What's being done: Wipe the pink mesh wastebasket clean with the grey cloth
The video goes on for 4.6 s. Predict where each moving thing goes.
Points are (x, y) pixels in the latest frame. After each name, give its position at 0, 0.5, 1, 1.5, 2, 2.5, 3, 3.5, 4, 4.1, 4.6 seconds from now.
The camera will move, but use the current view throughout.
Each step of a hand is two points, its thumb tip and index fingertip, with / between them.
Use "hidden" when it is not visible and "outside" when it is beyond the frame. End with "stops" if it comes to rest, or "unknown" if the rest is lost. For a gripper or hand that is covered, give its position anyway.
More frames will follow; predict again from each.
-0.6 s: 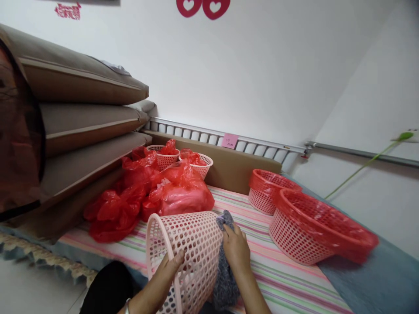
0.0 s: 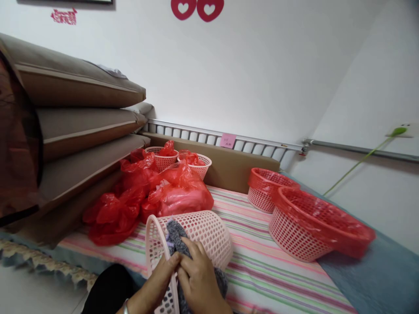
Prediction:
pink mesh wastebasket: (189, 251) (184, 257) (185, 257) (188, 251) (184, 257) (182, 258) (188, 253) (184, 259) (183, 259) (183, 259) (188, 251)
grey cloth: (182, 251) (221, 262) (208, 260) (184, 257) (223, 261) (219, 264) (182, 261) (217, 264) (222, 265) (215, 266) (182, 262)
left hand: (178, 249)/(187, 243) (188, 261)/(194, 241) (191, 263)/(196, 238) (188, 269)/(193, 245) (192, 282)/(197, 245) (193, 281)/(199, 243) (192, 283)/(197, 251) (195, 290)/(200, 246) (194, 290)/(201, 248) (195, 285)/(202, 245) (194, 304)/(203, 268)
right hand: (182, 267)/(171, 257) (222, 231)/(218, 223) (205, 241)/(199, 233) (189, 277)/(172, 260) (223, 229)/(218, 223) (217, 234)/(215, 219) (186, 270)/(171, 249) (217, 235)/(209, 221) (221, 233)/(215, 221) (214, 238)/(206, 224) (189, 280)/(173, 262)

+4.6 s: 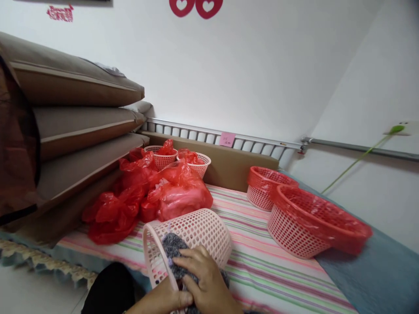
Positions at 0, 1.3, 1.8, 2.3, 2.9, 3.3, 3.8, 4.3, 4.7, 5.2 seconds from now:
pink mesh wastebasket: (187, 249) (185, 256) (186, 248) (197, 247) (209, 243) (202, 244) (200, 242) (198, 233) (197, 231) (195, 232)
grey cloth: (181, 260) (207, 266) (179, 259) (190, 253) (203, 253) (198, 254) (228, 262) (218, 257) (192, 244) (219, 253)
left hand: (193, 301)/(202, 265) (196, 299)/(202, 252) outside/(202, 278) (198, 275)/(204, 252) (207, 293)/(216, 257) (201, 292)/(208, 270) (205, 290)/(212, 261) (205, 277)/(209, 245) (199, 271)/(201, 249) (196, 282)/(205, 248)
right hand: (189, 278)/(172, 261) (206, 246)/(195, 233) (188, 277)/(171, 260) (199, 274)/(185, 255) (207, 273)/(204, 245) (202, 272)/(197, 245) (236, 237)/(233, 224) (223, 233)/(220, 220) (194, 245)/(186, 227) (224, 228)/(221, 216)

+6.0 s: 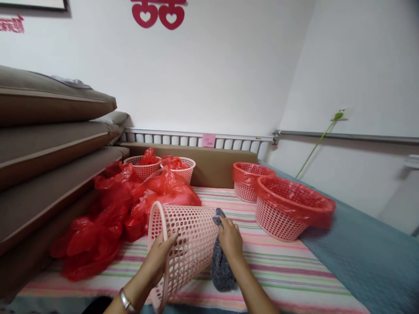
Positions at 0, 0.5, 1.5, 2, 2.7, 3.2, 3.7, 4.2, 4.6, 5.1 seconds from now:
grey cloth: (221, 256) (177, 268) (212, 261) (180, 267) (221, 257) (192, 264) (180, 267) (213, 261) (217, 261) (179, 265)
left hand: (179, 231)/(180, 225) (178, 234)/(178, 224) (180, 245)/(183, 233) (180, 247)/(182, 231) (182, 257)/(186, 239) (181, 251)/(185, 232) (179, 253)/(183, 236) (184, 263)/(189, 241) (186, 265)/(190, 239) (183, 266)/(186, 241)
right hand: (222, 226)/(219, 216) (179, 248)/(169, 230) (214, 230)/(210, 218) (184, 252)/(168, 232) (224, 226)/(220, 216) (191, 240)/(182, 226) (185, 255)/(170, 232) (217, 231)/(211, 218) (219, 230)/(214, 217) (184, 248)/(169, 231)

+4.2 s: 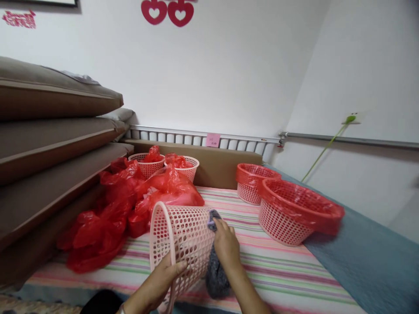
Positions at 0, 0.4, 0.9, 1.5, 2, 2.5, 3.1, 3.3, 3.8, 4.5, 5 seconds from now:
grey cloth: (215, 261) (220, 261) (183, 264) (189, 264) (222, 261) (221, 265) (184, 263) (184, 263) (216, 261) (213, 265) (182, 264)
left hand: (188, 262)/(193, 240) (190, 263)/(194, 238) (187, 264)/(190, 240) (191, 281)/(195, 247) (201, 290)/(208, 254) (196, 255)/(197, 234) (199, 280)/(201, 249) (198, 286)/(200, 252) (198, 287)/(200, 238) (200, 287)/(204, 244) (192, 285)/(195, 248)
right hand: (220, 231)/(214, 218) (223, 230)/(217, 218) (188, 247)/(173, 229) (194, 247)/(181, 231) (228, 231)/(222, 219) (227, 233)/(221, 221) (190, 263)/(173, 245) (191, 265)/(173, 247) (221, 236)/(213, 223) (218, 234)/(213, 222) (187, 262)/(172, 244)

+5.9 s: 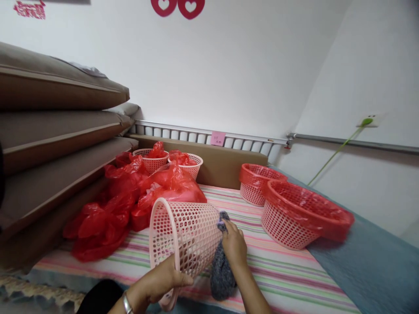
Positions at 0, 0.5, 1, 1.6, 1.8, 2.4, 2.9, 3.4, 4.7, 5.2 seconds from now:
pink mesh wastebasket: (185, 242) (185, 243) (182, 243) (184, 241) (184, 240) (185, 241) (182, 239) (183, 237) (178, 215) (174, 214)
grey cloth: (221, 262) (220, 263) (208, 261) (180, 262) (192, 261) (218, 257) (211, 259) (177, 262) hidden hidden
right hand: (228, 232)/(222, 219) (227, 228)/(226, 217) (212, 233)/(208, 218) (185, 248)/(175, 229) (197, 238)/(189, 223) (225, 227)/(222, 217) (216, 230)/(215, 218) (180, 252)/(170, 233) unknown

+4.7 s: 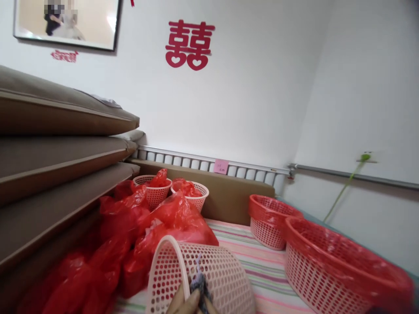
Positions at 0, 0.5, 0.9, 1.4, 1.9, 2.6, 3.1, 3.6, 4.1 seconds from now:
pink mesh wastebasket: (198, 281) (188, 274) (189, 281) (187, 285) (188, 284) (190, 283) (191, 282) (193, 281) (190, 287)
grey cloth: hidden hidden outside outside (195, 294) outside (193, 285) (197, 293) outside
left hand: (197, 291)/(205, 279) (188, 258)/(193, 262) (193, 259)/(198, 261) (195, 269)/(202, 271) unknown

